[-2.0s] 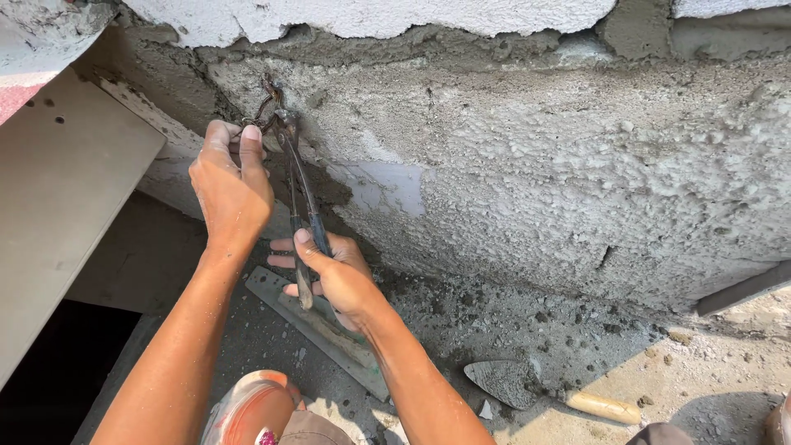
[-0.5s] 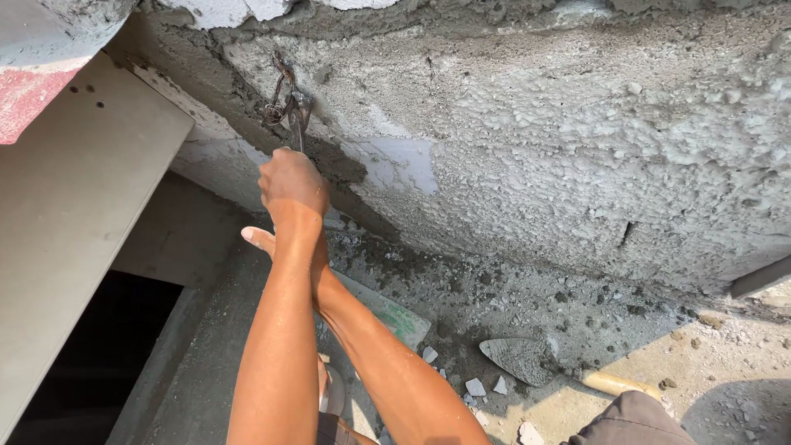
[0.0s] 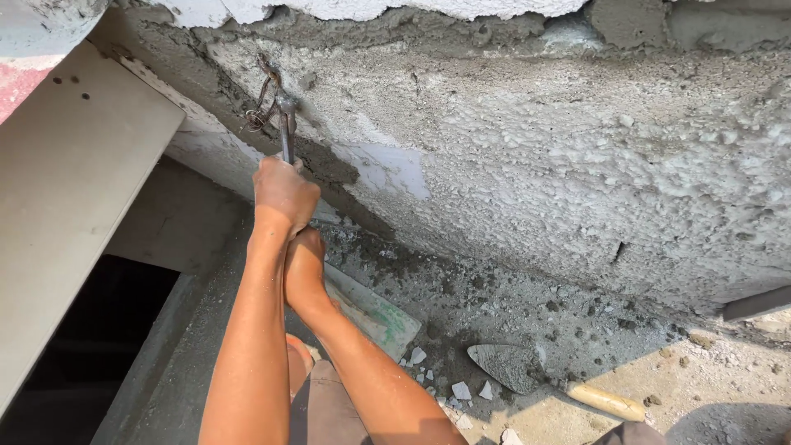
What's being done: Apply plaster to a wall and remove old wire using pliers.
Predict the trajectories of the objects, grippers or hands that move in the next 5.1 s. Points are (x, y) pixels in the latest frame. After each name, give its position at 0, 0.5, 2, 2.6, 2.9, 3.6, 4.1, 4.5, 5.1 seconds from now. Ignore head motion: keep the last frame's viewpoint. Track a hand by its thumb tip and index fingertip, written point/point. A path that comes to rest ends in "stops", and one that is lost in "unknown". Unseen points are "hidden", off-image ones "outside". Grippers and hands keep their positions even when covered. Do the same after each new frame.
long metal pliers: (288, 146) (291, 144) (286, 173) (296, 170) (294, 152) (291, 141) (288, 135) (292, 159) (296, 166)
rusty twisted wire: (262, 105) (272, 83) (262, 96) (267, 97) (264, 106) (259, 99) (276, 86) (260, 103) (258, 107)
left hand: (303, 179)/(298, 174) (307, 174)/(269, 163) (249, 112)/(241, 115) (265, 122)/(242, 125) (331, 152)/(290, 160) (307, 173)/(301, 168) (287, 176)/(267, 169) (312, 196)/(291, 190) (315, 149)/(283, 161)
right hand: (262, 244)/(276, 254) (271, 253)/(277, 241) (274, 216)/(268, 217) (278, 215)/(279, 237) (273, 243)/(277, 247) (269, 233)/(289, 219) (260, 253)/(272, 243) (266, 257)/(271, 257) (291, 240)/(304, 233)

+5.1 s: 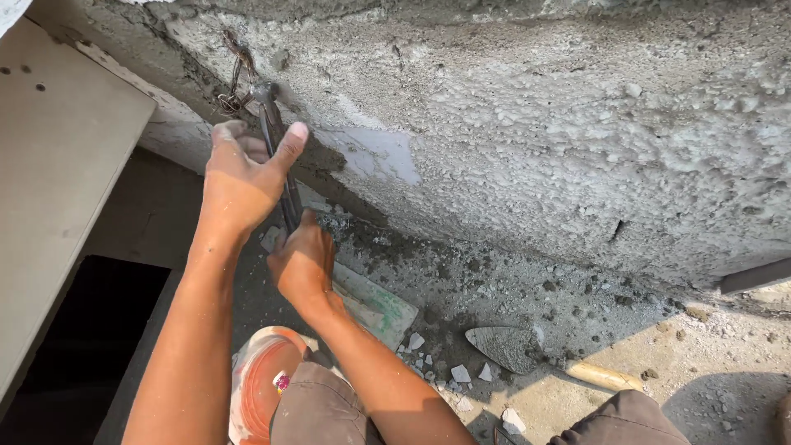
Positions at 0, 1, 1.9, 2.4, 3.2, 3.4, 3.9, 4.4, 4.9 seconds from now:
long metal pliers: (279, 155) (292, 168) (277, 156) (288, 148) (286, 154) (289, 147) (285, 141) (285, 138) (281, 164)
rusty twisted wire: (232, 89) (239, 82) (228, 69) (252, 75) (241, 85) (244, 87) (249, 77) (252, 62) (234, 69)
left hand: (297, 136)/(264, 149) (236, 92)/(242, 102) (306, 146)/(294, 159) (322, 149)/(293, 169) (325, 176)/(325, 173) (343, 160)/(314, 181) (307, 170)/(295, 180) (318, 179)/(273, 166) (232, 79)/(250, 108)
right hand: (278, 234)/(293, 226) (281, 217)/(294, 199) (255, 240)/(280, 239) (266, 250)/(278, 244) (281, 234)/(293, 229) (288, 244)/(315, 217) (271, 262)/(270, 244) (246, 251)/(259, 245) (272, 240)/(293, 231)

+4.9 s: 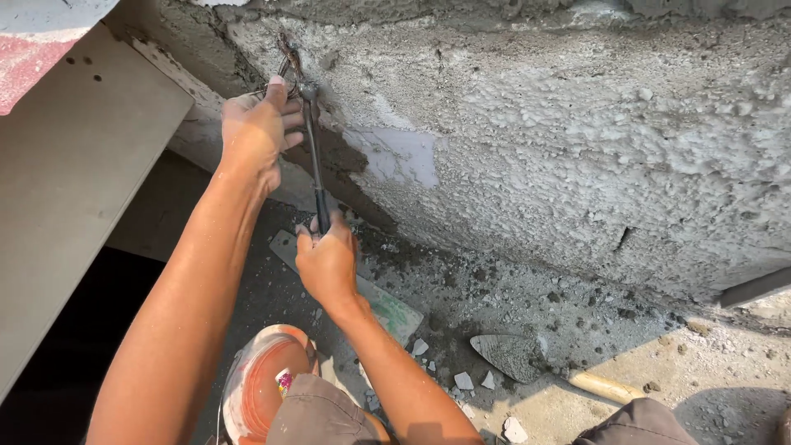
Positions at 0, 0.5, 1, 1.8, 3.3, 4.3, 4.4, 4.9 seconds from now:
long metal pliers: (315, 158) (310, 171) (321, 168) stops
rusty twisted wire: (284, 69) (274, 77) (293, 71) (292, 77) stops
left hand: (282, 77)/(292, 106) (250, 68)/(224, 76) (290, 83)/(276, 101) (284, 84)/(274, 106) (296, 95)/(273, 115) (289, 90)/(262, 115) (288, 88)/(269, 110) (290, 89)/(271, 105)
right hand: (301, 227)/(320, 221) (284, 242)/(306, 238) (294, 237)/(311, 241) (319, 208)/(315, 209) (285, 217)/(312, 239) (320, 207)/(319, 209) (322, 206)/(312, 211) (320, 210)/(319, 215)

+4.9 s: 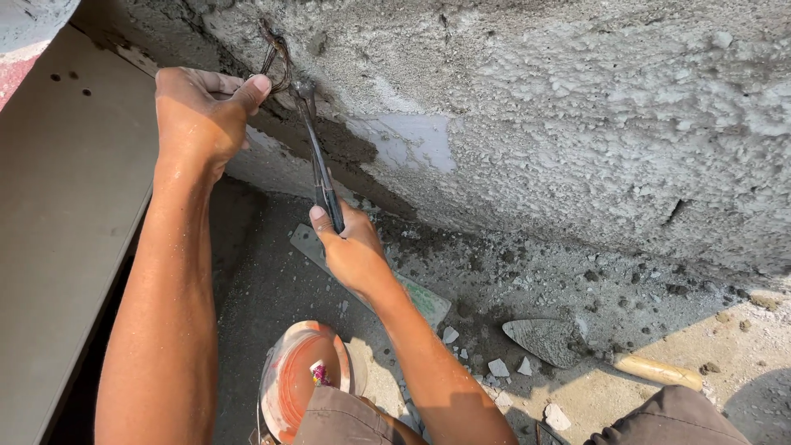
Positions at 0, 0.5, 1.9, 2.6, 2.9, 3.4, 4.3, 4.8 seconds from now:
long metal pliers: (318, 161) (316, 164) (314, 126) (313, 152) (288, 156) (321, 172) (310, 152) (319, 143)
left hand: (267, 77)/(248, 97) (268, 76)/(250, 103) (315, 155)/(324, 161) (312, 178)/(303, 178) (309, 178)/(290, 182) (272, 68)/(284, 79) (266, 77)/(254, 90) (261, 78)/(260, 93)
right hand: (313, 208)/(314, 211) (310, 209)/(302, 209) (307, 221)/(346, 200) (302, 248)/(313, 220) (279, 259)/(285, 239) (313, 227)/(326, 185) (309, 208)/(311, 178) (317, 194)/(326, 180)

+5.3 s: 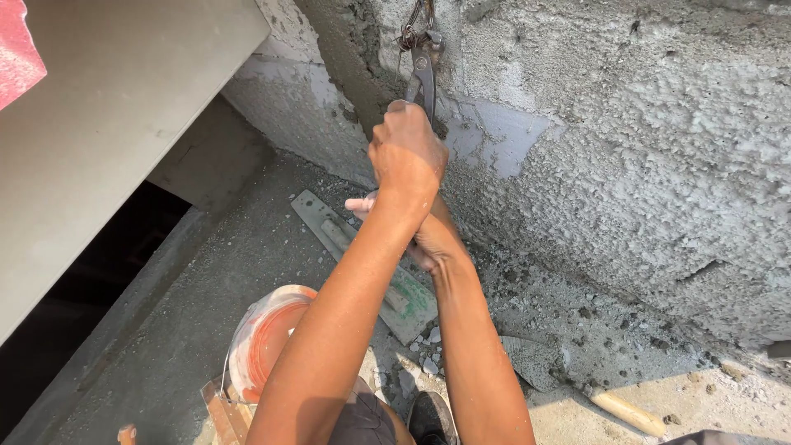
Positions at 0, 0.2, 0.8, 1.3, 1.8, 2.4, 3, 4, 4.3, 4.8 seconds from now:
long metal pliers: (423, 89) (428, 87) (413, 90) (422, 110) (427, 113) (420, 126) (412, 113) (420, 112) (412, 124) (407, 125)
rusty twisted wire: (413, 30) (419, 36) (415, 31) (391, 43) (408, 42) (416, 21) (409, 23) (420, 42) (406, 41) (392, 53)
left hand: (429, 133)/(408, 125) (449, 118)/(421, 120) (425, 135)/(413, 128) (438, 144)/(422, 139) (451, 148)/(429, 135) (464, 129)/(434, 142) (464, 112)/(427, 133) (458, 121)/(446, 152) (454, 145)/(419, 152) (469, 155)/(441, 158)
right hand: (374, 201)/(383, 185) (358, 188)/(382, 193) (398, 197)/(376, 190) (400, 202)/(407, 195) (405, 215)/(407, 200) (418, 233)/(427, 218) (397, 221)/(402, 213) (407, 190)/(418, 188) (386, 225)/(409, 205) (382, 210)/(393, 210)

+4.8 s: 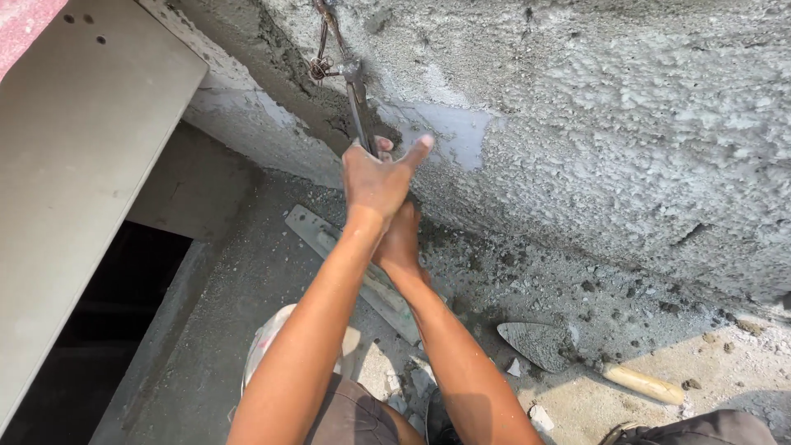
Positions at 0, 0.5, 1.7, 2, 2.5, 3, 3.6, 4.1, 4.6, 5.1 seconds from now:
long metal pliers: (360, 126) (344, 124) (349, 125) (345, 119) (338, 89) (330, 83) (341, 103) (330, 100) (320, 54) (342, 108)
rusty twisted wire: (321, 58) (311, 43) (308, 51) (312, 48) (304, 19) (291, 5) (307, 28) (301, 23) stops
left hand: (425, 145)/(398, 154) (396, 149)/(360, 155) (396, 136)/(375, 161) (365, 154)/(354, 156) (358, 131)/(350, 128) (355, 133)/(344, 129) (360, 149)/(348, 140) (361, 150)/(344, 141) (364, 155)/(357, 149) (364, 148)/(354, 147)
right hand: (358, 215)/(369, 213) (355, 218)/(379, 199) (355, 205)/(362, 207) (323, 231)/(338, 216) (321, 209)/(327, 217) (322, 218)/(331, 219) (315, 220)/(328, 223) (316, 215)/(324, 217) (330, 215)/(340, 210) (330, 215)/(346, 212)

